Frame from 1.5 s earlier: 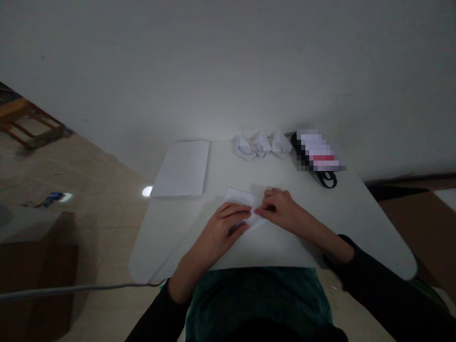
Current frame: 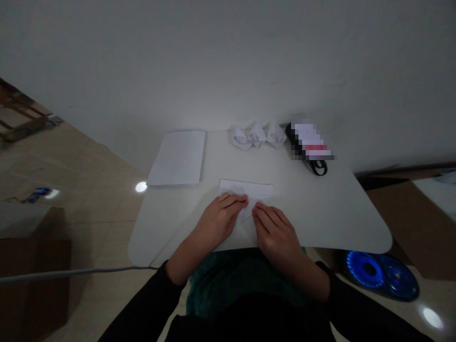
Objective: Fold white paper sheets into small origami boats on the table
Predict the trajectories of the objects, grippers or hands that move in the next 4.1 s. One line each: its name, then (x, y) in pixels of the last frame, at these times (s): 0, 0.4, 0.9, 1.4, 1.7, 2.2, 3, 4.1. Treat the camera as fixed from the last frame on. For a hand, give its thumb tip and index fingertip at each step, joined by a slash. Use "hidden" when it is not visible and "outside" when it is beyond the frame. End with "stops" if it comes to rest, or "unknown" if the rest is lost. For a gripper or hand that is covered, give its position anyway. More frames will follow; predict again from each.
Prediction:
folded white paper sheet: (246, 201) (246, 200) (244, 202) (237, 209) (235, 220) (235, 217) (235, 213) (235, 213)
left hand: (241, 211)/(251, 204) (239, 212)/(250, 205) (232, 219)/(249, 207) (209, 223)/(226, 217) (209, 252)/(226, 230) (229, 248)/(235, 246) (235, 216)/(230, 215) (230, 211)/(228, 212)
right hand: (259, 223)/(250, 215) (248, 231)/(242, 226) (261, 218)/(245, 214) (261, 219)/(244, 222) (262, 224)/(246, 232) (261, 223)/(246, 232) (257, 229)/(241, 234) (250, 235)/(235, 225)

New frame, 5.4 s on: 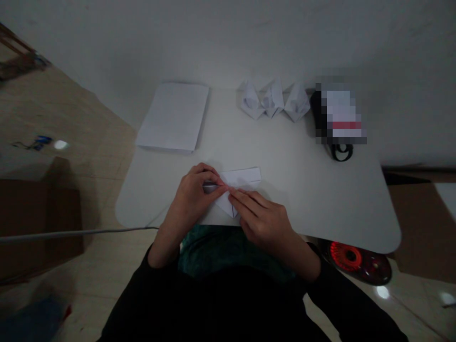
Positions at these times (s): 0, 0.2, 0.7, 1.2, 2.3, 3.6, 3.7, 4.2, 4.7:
folded white paper sheet: (230, 187) (230, 188) (228, 187) (227, 188) (239, 156) (243, 152) stops
left hand: (227, 186)/(223, 185) (219, 190)/(221, 185) (218, 228)/(234, 216) (235, 245)/(239, 225) (272, 132)/(262, 130) (242, 156)/(243, 135) (244, 158)/(244, 136) stops
right hand: (242, 213)/(226, 199) (242, 211)/(225, 199) (239, 212)/(226, 200) (238, 214)/(227, 201) (253, 164)/(237, 166) (254, 163)/(243, 163) (252, 164)/(246, 162) (251, 160)/(254, 137) (251, 158)/(257, 146)

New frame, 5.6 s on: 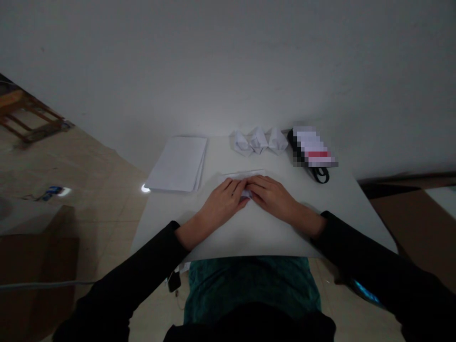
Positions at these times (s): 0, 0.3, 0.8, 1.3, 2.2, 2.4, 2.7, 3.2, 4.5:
folded white paper sheet: (245, 186) (245, 188) (248, 189) (243, 184) (247, 187) (245, 187) (248, 192) (246, 202) (250, 193)
left hand: (249, 200)/(249, 184) (246, 197)/(247, 185) (244, 199)/(234, 194) (245, 197)/(231, 191) (234, 188)/(243, 173) (231, 190)/(246, 179) (242, 194)/(245, 189) (243, 200)/(243, 195) (249, 205)/(251, 187)
right hand: (251, 193)/(244, 191) (253, 195)/(244, 191) (266, 186)/(258, 183) (248, 214)/(242, 189) (253, 199)/(246, 191) (255, 199)/(250, 195) (257, 196)/(249, 194) (255, 196)/(252, 193) (255, 197)/(249, 194)

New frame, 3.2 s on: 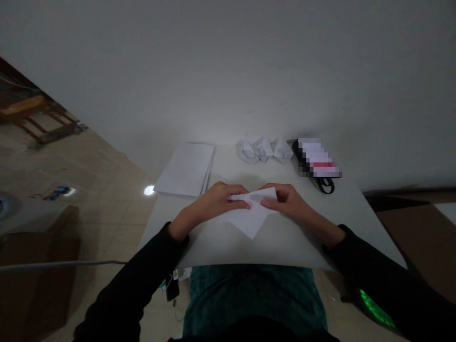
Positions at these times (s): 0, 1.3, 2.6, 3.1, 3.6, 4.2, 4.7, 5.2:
folded white paper sheet: (252, 209) (256, 200) (255, 200) (250, 200) (250, 190) (252, 175) (250, 178) (252, 181)
left hand: (250, 207)/(249, 202) (255, 212)/(257, 194) (254, 211)/(237, 194) (251, 213)/(247, 195) (246, 178)/(243, 173) (255, 186)/(242, 165) (248, 184)/(240, 179) (244, 184)/(247, 181)
right hand: (262, 204)/(259, 200) (261, 205)/(254, 201) (278, 198)/(275, 196) (257, 203)/(256, 193) (248, 196)/(252, 199) (267, 178)/(270, 173) (266, 185)/(265, 177) (265, 190)/(263, 184)

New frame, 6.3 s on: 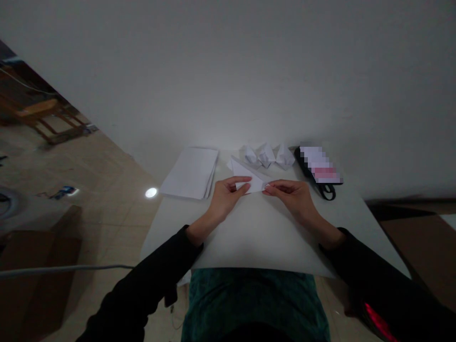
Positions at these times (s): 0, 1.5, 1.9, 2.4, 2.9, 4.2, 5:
folded white paper sheet: (250, 180) (268, 181) (266, 188) (266, 186) (266, 185) (263, 176) (262, 180)
left hand: (253, 186)/(251, 180) (249, 197)/(253, 178) (243, 194)/(251, 192) (250, 196)/(252, 190) (250, 190)/(252, 185) (240, 179)/(248, 171) (243, 181)/(242, 178)
right hand: (266, 189)/(266, 187) (278, 181)/(281, 181) (276, 184)/(278, 184) (278, 183)/(280, 183) (278, 183)/(282, 185) (280, 186)/(279, 174) (280, 187)/(279, 176)

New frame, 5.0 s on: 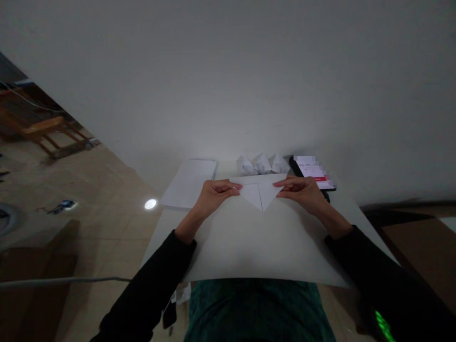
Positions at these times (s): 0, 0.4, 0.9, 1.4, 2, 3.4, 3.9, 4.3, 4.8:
folded white paper sheet: (259, 190) (258, 191) (256, 188) (258, 181) (250, 189) (247, 194) (251, 194) (257, 186) (257, 185)
left hand: (241, 192)/(240, 188) (240, 190)/(233, 190) (231, 192)/(240, 191) (242, 187)/(235, 187) (247, 189)/(248, 204) (252, 195)/(245, 219) (255, 195)/(252, 224) (246, 187)/(250, 193) (243, 185)/(240, 180)
right hand: (277, 196)/(275, 186) (276, 198)/(274, 187) (274, 192)/(272, 188) (276, 186)/(279, 186) (265, 195)/(266, 189) (262, 197)/(264, 214) (266, 197)/(262, 206) (272, 190)/(270, 198) (270, 191)/(271, 199)

